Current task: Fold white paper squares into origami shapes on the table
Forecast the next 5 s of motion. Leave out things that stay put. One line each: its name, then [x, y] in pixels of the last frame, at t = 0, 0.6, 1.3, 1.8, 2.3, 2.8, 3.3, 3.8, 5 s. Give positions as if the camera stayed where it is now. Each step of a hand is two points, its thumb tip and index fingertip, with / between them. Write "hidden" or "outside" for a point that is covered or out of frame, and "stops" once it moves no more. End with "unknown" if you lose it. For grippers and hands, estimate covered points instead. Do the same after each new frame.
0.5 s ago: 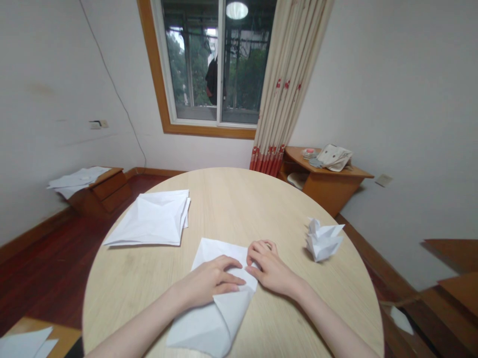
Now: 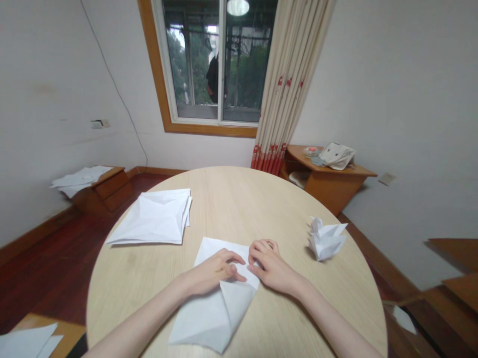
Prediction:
left hand: [242, 270]/[249, 275] [239, 290]/[253, 281] [239, 295]/[253, 281] [239, 289]/[251, 280] [238, 287]/[250, 279] [238, 288]/[249, 280] [240, 288]/[249, 280] [240, 289]/[249, 281] [245, 308]/[248, 281]
right hand: [249, 265]/[251, 267] [251, 262]/[252, 266] [250, 263]/[252, 266] [251, 262]/[250, 261] [253, 279]/[257, 268] [253, 277]/[256, 258] [254, 263]/[257, 250] [255, 251]/[261, 245] [263, 240]/[264, 239]

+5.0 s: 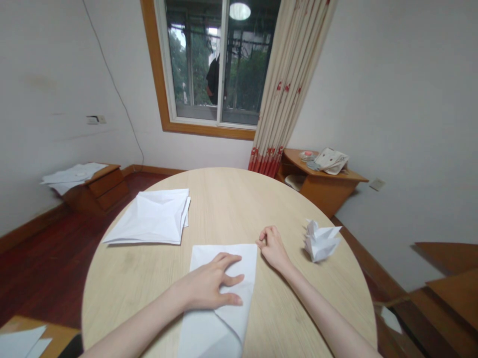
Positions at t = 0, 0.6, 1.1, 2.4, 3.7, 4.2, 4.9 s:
white origami paper square: [219, 293] [219, 292] [218, 292] [224, 246] [226, 237] stops
left hand: [243, 308]/[246, 281] [243, 318]/[247, 277] [247, 325]/[252, 281] [219, 262]/[242, 256] [227, 271]/[229, 267] [234, 278]/[240, 269] [233, 269]/[232, 256]
right hand: [260, 242]/[262, 240] [257, 241]/[254, 240] [249, 253]/[243, 249] [268, 249]/[248, 241] [256, 256]/[245, 245] [254, 255]/[245, 244] [250, 260]/[239, 258]

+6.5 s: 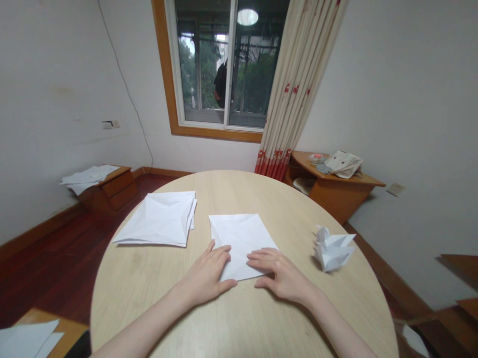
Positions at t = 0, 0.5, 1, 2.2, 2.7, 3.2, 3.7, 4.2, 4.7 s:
white origami paper square: [242, 244] [243, 242] [242, 242] [239, 245] [238, 247] [234, 250] [233, 250] [230, 251] [228, 252]
left hand: [235, 284]/[231, 266] [232, 280]/[231, 266] [231, 278]/[233, 268] [233, 284]/[245, 269] [236, 290]/[244, 269] [240, 293]/[246, 269] [239, 295]/[244, 268] [240, 293]/[242, 266] [239, 286]/[243, 265]
right hand: [254, 284]/[245, 264] [267, 273]/[252, 264] [264, 258]/[259, 250] [257, 246]/[250, 234] [250, 259]/[245, 233] [249, 257]/[256, 229] [247, 258]/[256, 229] [247, 255]/[256, 228] [253, 257]/[256, 256]

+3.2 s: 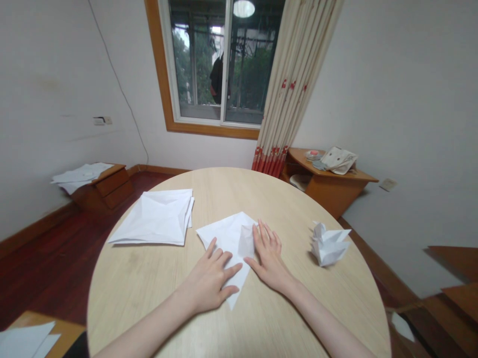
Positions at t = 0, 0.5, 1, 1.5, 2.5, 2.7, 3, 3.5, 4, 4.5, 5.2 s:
left hand: [238, 290]/[244, 266] [237, 291]/[243, 265] [238, 290]/[240, 262] [237, 282]/[241, 262] [231, 275]/[240, 264] [229, 274]/[241, 264] [229, 273]/[239, 264] [231, 274]/[239, 264] [231, 275]/[239, 264] [231, 275]/[242, 266] [234, 285]/[243, 274]
right hand: [247, 254]/[254, 226] [245, 255]/[254, 226] [245, 252]/[254, 225] [251, 253]/[254, 253] [248, 272]/[257, 277] [247, 278]/[257, 281] [247, 287]/[257, 288] [247, 305]/[263, 298] [247, 309]/[263, 298] [245, 292]/[258, 290] [255, 260]/[246, 252]

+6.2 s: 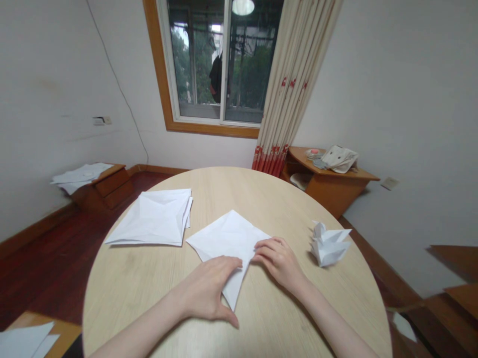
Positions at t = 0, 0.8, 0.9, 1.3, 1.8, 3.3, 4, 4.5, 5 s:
white origami paper square: [230, 249] [229, 251] [228, 250] [222, 260] [217, 270] [211, 294] [210, 303] [210, 307] [209, 308]
left hand: [240, 327]/[244, 267] [238, 283]/[235, 269] [236, 279]/[237, 266] [234, 274]/[237, 261] [230, 272]/[240, 259] [239, 294]/[231, 304] [238, 305]/[235, 300] [235, 307]/[233, 290] [239, 304]/[232, 290]
right hand: [253, 254]/[254, 257] [253, 254]/[258, 262] [254, 255]/[258, 263] [255, 258]/[256, 265] [252, 267]/[252, 273] [248, 273]/[249, 277] [246, 280]/[247, 282] stops

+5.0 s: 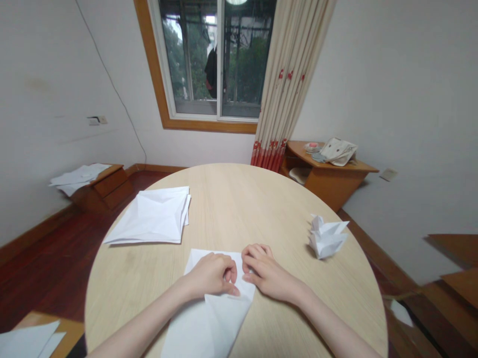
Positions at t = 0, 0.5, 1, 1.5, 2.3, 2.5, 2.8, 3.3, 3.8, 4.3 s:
left hand: [239, 297]/[232, 284] [240, 293]/[232, 284] [241, 295]/[232, 269] [241, 296]/[231, 269] [241, 296]/[232, 270] [241, 295]/[232, 271] [244, 295]/[239, 274] [244, 284]/[242, 282] [241, 291]/[241, 284] [239, 271]/[241, 284]
right hand: [245, 273]/[246, 276] [245, 274]/[246, 275] [246, 296]/[241, 243] [246, 293]/[247, 234] [254, 259]/[252, 227] [257, 254]/[251, 228] [259, 251]/[251, 230] [258, 251]/[251, 233] [259, 252]/[250, 234] [252, 254]/[241, 245]

